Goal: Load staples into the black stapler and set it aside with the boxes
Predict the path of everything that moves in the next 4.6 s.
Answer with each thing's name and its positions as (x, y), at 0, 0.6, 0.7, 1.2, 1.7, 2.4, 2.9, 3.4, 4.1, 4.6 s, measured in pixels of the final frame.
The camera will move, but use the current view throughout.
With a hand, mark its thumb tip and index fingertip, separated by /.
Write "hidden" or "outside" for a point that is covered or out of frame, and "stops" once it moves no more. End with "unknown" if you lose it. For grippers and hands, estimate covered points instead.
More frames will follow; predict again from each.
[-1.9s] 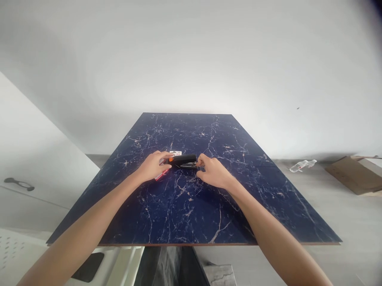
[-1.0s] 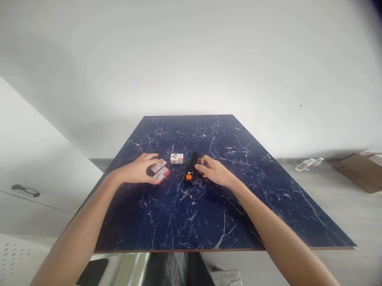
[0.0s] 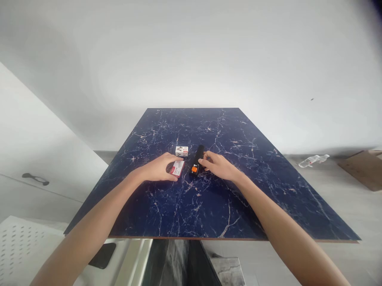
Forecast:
black stapler with orange button: (198, 160) (196, 158) (196, 160) (196, 159) (196, 159) (235, 145) (276, 139) (274, 147) stops
white printed box: (181, 151) (181, 151) (183, 152) (186, 153) (188, 153) (224, 142) (264, 141) (258, 143) stops
red and white staple box: (178, 167) (187, 165) (187, 167) (187, 167) (187, 163) (226, 151) (263, 147) (263, 152) stops
red and white staple box: (177, 174) (188, 174) (188, 176) (188, 176) (187, 172) (227, 156) (264, 152) (263, 158) stops
left hand: (180, 180)/(185, 159) (190, 178)/(191, 154) (186, 162)/(187, 151) (181, 158)/(187, 153) (189, 180)/(188, 146) (231, 163)/(225, 134) (270, 161)/(262, 134) (203, 159)/(206, 156) (194, 165)/(201, 155) (196, 164)/(198, 156)
right hand: (200, 161)/(205, 164) (198, 171)/(204, 166) (197, 168)/(204, 165) (198, 164)/(203, 165) (199, 162)/(204, 163) (235, 150)/(238, 144) (276, 145)/(278, 140) (225, 151)/(223, 154) (200, 164)/(200, 164) (198, 166)/(197, 165)

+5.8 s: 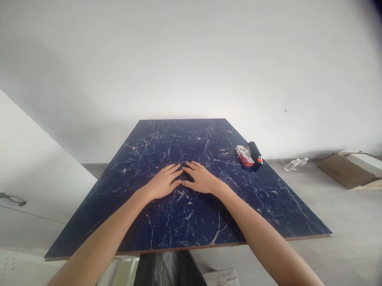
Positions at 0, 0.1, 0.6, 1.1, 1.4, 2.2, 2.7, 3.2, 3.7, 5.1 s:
black stapler with orange button: (255, 153) (255, 153) (255, 153) (253, 151) (223, 150) (143, 154) (145, 155) (146, 155) (150, 157) (144, 154)
white printed box: (241, 150) (241, 150) (241, 150) (239, 150) (211, 150) (139, 151) stops
red and white staple box: (246, 158) (246, 158) (246, 158) (242, 158) (215, 158) hidden hidden hidden hidden hidden
red and white staple box: (247, 164) (247, 164) (247, 164) (242, 163) (215, 164) hidden hidden hidden hidden hidden
left hand: (181, 181)/(185, 171) (181, 181)/(185, 170) (176, 173)/(179, 167) (175, 173)/(179, 169) (171, 168)/(174, 164) (128, 152)/(134, 151) (133, 152)/(135, 152) (145, 160)/(145, 153) (148, 161)/(149, 152) (149, 160)/(144, 152)
right hand: (182, 182)/(182, 167) (182, 182)/(182, 168) (217, 149)/(225, 136) (250, 154)/(252, 154) (221, 154)/(222, 151) (156, 149)/(154, 147) (157, 155)/(153, 147) (157, 149)/(155, 148) (168, 155)/(159, 155) (159, 158)/(159, 151)

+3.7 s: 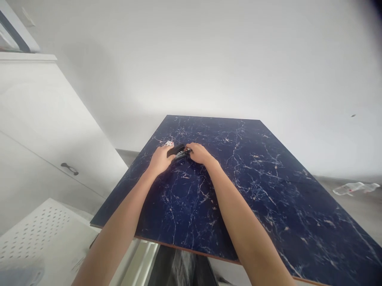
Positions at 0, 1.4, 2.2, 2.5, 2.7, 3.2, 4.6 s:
black stapler with orange button: (178, 152) (174, 149) (179, 147) (179, 147) (179, 147) (179, 147) (198, 157)
white printed box: (169, 144) (169, 144) (169, 144) (169, 144) (169, 144) (169, 144) (191, 150)
silver strip of staples: hidden hidden (186, 155) (186, 155) (186, 155) (186, 155) (198, 164)
left hand: (174, 155)/(175, 147) (176, 155)/(171, 146) (157, 150)/(152, 151) (186, 155)/(187, 149) (191, 159)/(193, 152) (210, 189)/(211, 168) (191, 163)/(194, 153)
right hand: (193, 152)/(185, 151) (185, 154)/(184, 146) (208, 169)/(202, 166) (211, 184)/(209, 168) (210, 183)/(208, 172) (207, 195)/(208, 169) (213, 180)/(210, 170)

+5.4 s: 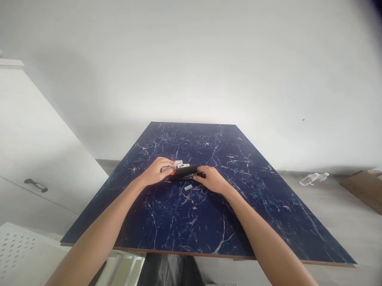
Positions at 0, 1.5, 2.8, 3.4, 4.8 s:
black stapler with orange button: (184, 173) (184, 173) (184, 177) (185, 177) (196, 180)
silver strip of staples: (189, 188) (209, 160) (201, 178) (204, 178) hidden
left hand: (173, 168)/(176, 168) (179, 178)/(180, 169) (179, 181)/(181, 172) (175, 184)/(177, 175) (175, 170)/(178, 160)
right hand: (195, 176)/(199, 178) (210, 162)/(207, 159) (203, 179)/(203, 179) (214, 181)/(215, 181) (198, 174)/(205, 176)

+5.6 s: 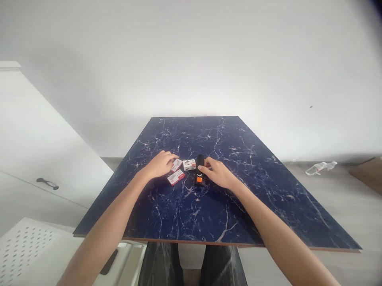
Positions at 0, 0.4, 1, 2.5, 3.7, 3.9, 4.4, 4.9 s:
black stapler with orange button: (200, 170) (200, 170) (200, 169) (200, 169) (263, 151) (268, 149) stops
white printed box: (189, 164) (189, 164) (189, 164) (191, 163) (251, 150) (255, 147) (253, 150) (253, 150)
red and white staple box: (176, 164) (174, 165) (189, 174) (192, 176) (254, 158) (258, 156) stops
red and white staple box: (175, 177) (175, 177) (189, 182) (192, 184) (254, 165) (258, 163) stops
left hand: (174, 163)/(180, 157) (170, 171)/(181, 159) (190, 187)/(191, 167) (188, 191)/(193, 159) (256, 170)/(253, 147) (262, 167)/(255, 142) (213, 168)/(213, 160) (191, 173)/(193, 164)
right hand: (200, 166)/(207, 169) (201, 166)/(207, 170) (201, 167)/(207, 169) (201, 168)/(206, 169) (261, 155)/(265, 148) (266, 153)/(270, 148) (230, 155)/(229, 150) (193, 173)/(192, 163)

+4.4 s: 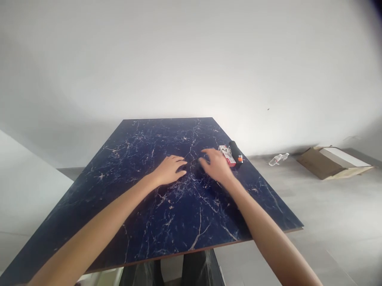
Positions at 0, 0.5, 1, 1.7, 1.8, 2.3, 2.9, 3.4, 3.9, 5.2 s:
red and white staple box: (229, 158) (229, 158) (229, 158) (229, 158) (229, 158) (229, 158) (227, 157) (227, 157) (227, 159) outside
left hand: (187, 172)/(187, 163) (164, 180)/(167, 169) (164, 180)/(167, 170) (164, 179)/(168, 171) (164, 180)/(168, 171) (164, 179)/(169, 173) (172, 176)/(177, 172) (175, 177)/(181, 175) (176, 179)/(183, 178) (176, 180)/(183, 179)
right hand: (202, 158)/(201, 152) (166, 180)/(166, 168) (166, 182)/(166, 171) (167, 183)/(165, 173) (167, 182)/(166, 173) (197, 160)/(197, 156) (226, 161)/(230, 154) (230, 158)/(228, 158) (230, 164)/(230, 160) (367, 227)/outside

